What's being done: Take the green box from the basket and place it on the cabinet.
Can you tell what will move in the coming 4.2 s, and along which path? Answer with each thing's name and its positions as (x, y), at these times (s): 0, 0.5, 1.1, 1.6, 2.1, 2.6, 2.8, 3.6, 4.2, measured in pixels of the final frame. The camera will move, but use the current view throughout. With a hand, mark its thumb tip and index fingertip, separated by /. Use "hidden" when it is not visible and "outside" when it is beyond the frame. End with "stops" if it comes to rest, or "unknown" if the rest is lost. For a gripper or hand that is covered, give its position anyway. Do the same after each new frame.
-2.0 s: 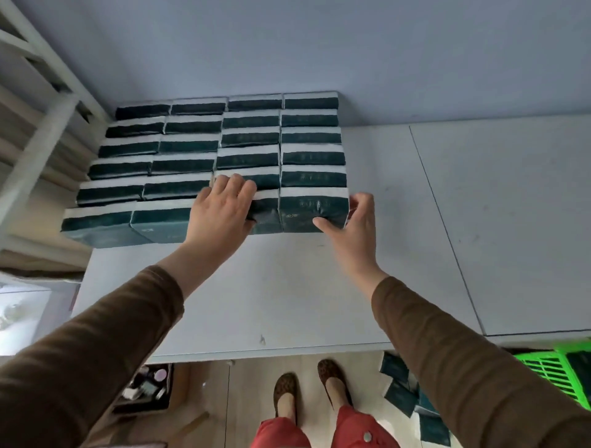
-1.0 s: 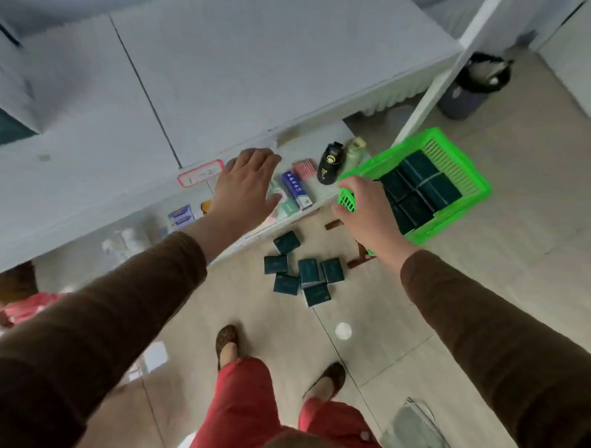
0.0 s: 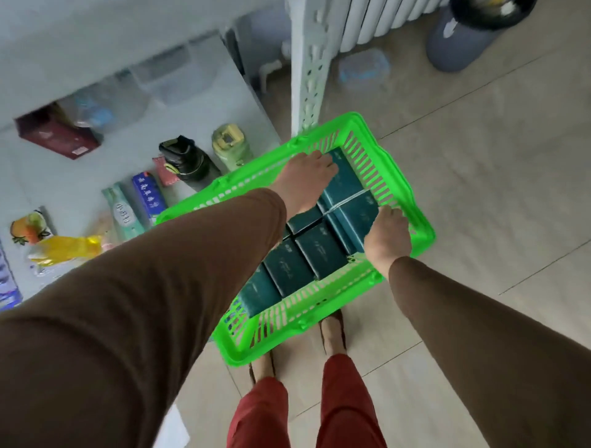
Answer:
dark green box: (340, 176) (330, 197) outside hidden hidden outside outside outside outside
dark green box: (356, 220) (347, 227) (80, 238) hidden hidden outside outside outside outside
left hand: (310, 185)/(329, 169) (319, 189)/(338, 173) outside unknown
right hand: (382, 229)/(384, 213) (349, 249)/(374, 218) (92, 307)/(84, 208) unknown

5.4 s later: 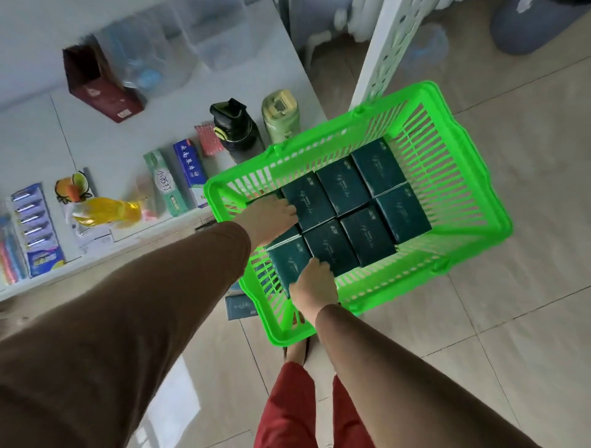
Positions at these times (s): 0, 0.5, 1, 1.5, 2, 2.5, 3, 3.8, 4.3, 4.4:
dark green box: (272, 220) (277, 219) outside hidden hidden outside outside outside stops
dark green box: (290, 261) (290, 266) (173, 186) hidden hidden outside outside outside stops
left hand: (276, 220)/(290, 216) (285, 208)/(284, 213) outside unknown
right hand: (298, 280)/(311, 266) (295, 278)/(314, 263) (194, 271)/(266, 121) unknown

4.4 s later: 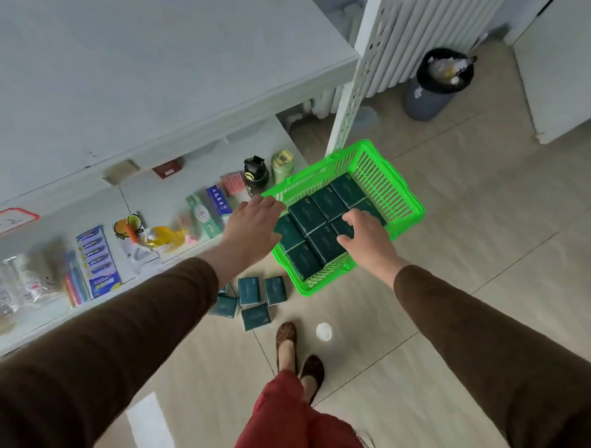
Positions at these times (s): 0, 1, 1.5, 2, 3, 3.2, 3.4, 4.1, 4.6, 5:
dark green box: (307, 215) (308, 222) (281, 201) outside outside outside outside outside stops
dark green box: (325, 243) (316, 244) (323, 211) (23, 132) outside outside stops
left hand: (280, 234)/(282, 206) (300, 214)/(315, 202) (280, 210)/(271, 190) outside outside outside outside outside outside (178, 238)/(173, 201)
right hand: (341, 236)/(346, 220) (326, 252)/(330, 238) (332, 224)/(336, 206) (61, 151)/(58, 88) outside outside outside outside (37, 180)/(41, 149) (267, 246)/(277, 225)

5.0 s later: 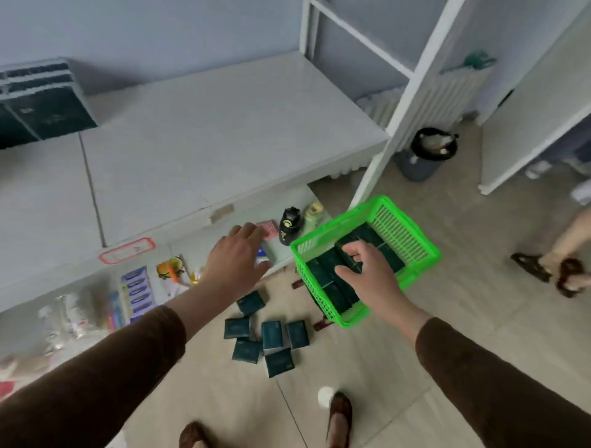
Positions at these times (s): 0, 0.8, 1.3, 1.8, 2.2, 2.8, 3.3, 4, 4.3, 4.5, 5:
dark green box: (348, 246) (348, 246) (348, 246) (351, 252) (342, 248) (173, 205) outside outside outside outside outside
dark green box: (369, 270) (369, 270) (369, 270) (362, 273) (368, 261) (279, 188) (93, 152) (43, 120) stops
left hand: (271, 260)/(267, 233) (346, 274)/(345, 253) (342, 259)/(345, 244) (341, 249)/(352, 235) (338, 257)/(329, 242) (158, 240)/(134, 200) outside outside outside outside (72, 212)/(45, 167)
right hand: (338, 267)/(343, 252) (400, 270)/(406, 255) (388, 263)/(390, 256) (362, 286)/(376, 268) (373, 273)/(380, 264) (300, 204)/(295, 168) (115, 159)/(121, 128) (62, 126)/(74, 105) (57, 123)/(74, 102) (59, 128)/(81, 112) (155, 173)/(163, 154)

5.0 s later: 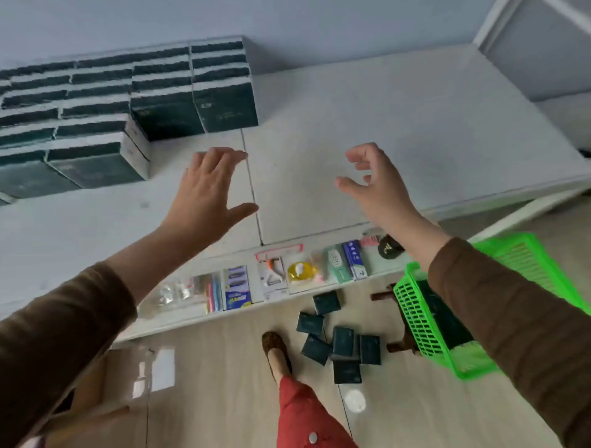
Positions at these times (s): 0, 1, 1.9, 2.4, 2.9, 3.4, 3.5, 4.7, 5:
dark green box: (476, 271) (476, 271) (468, 284) (403, 251) (164, 158) (169, 127) (170, 124) (161, 118) (161, 118)
dark green box: (502, 302) (502, 302) (494, 307) (499, 253) (297, 165) (244, 122) (240, 121) (225, 113) (225, 113)
left hand: (256, 207)/(243, 157) (482, 285)/(487, 271) (464, 277)/(472, 268) (398, 273)/(402, 240) (139, 180)/(126, 136) (150, 134)/(144, 105) (151, 131)/(143, 100) (332, 269)/(333, 230) (446, 306)/(446, 274)
right hand: (338, 180)/(348, 159) (545, 312)/(544, 306) (511, 323)/(518, 312) (520, 275)/(531, 243) (311, 179)/(325, 148) (251, 127)/(264, 108) (246, 125)/(258, 106) (438, 264)/(440, 249) (536, 297)/(539, 292)

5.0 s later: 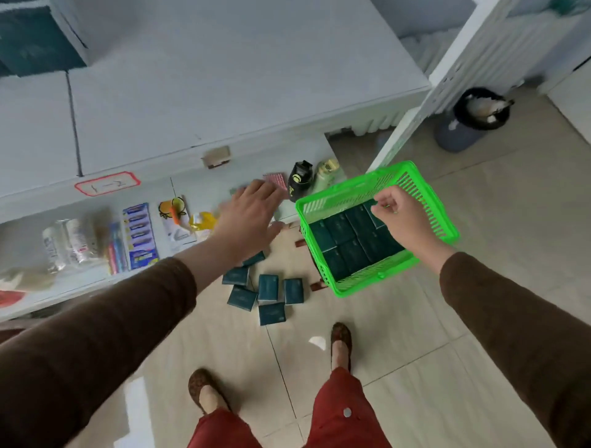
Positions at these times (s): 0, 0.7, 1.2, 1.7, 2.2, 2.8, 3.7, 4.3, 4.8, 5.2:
dark green box: (323, 236) (323, 236) (324, 241) (338, 195) outside outside outside outside hidden hidden
dark green box: (337, 264) (337, 264) (328, 265) (373, 214) (176, 127) (52, 67) (46, 61) (44, 61) (44, 61) hidden
left hand: (282, 223)/(283, 194) (322, 230)/(327, 227) (318, 229)/(322, 226) (329, 207)/(323, 185) outside outside outside (69, 153)/(49, 111) (309, 223)/(310, 200) (341, 223)/(351, 216)
right hand: (372, 209)/(375, 204) (337, 264)/(343, 258) (334, 267)/(342, 264) (378, 229)/(385, 213) (189, 142)/(208, 108) (55, 69)/(64, 41) (31, 67)/(56, 39) (176, 148)/(185, 123) (379, 209)/(384, 202) (374, 250)/(378, 242)

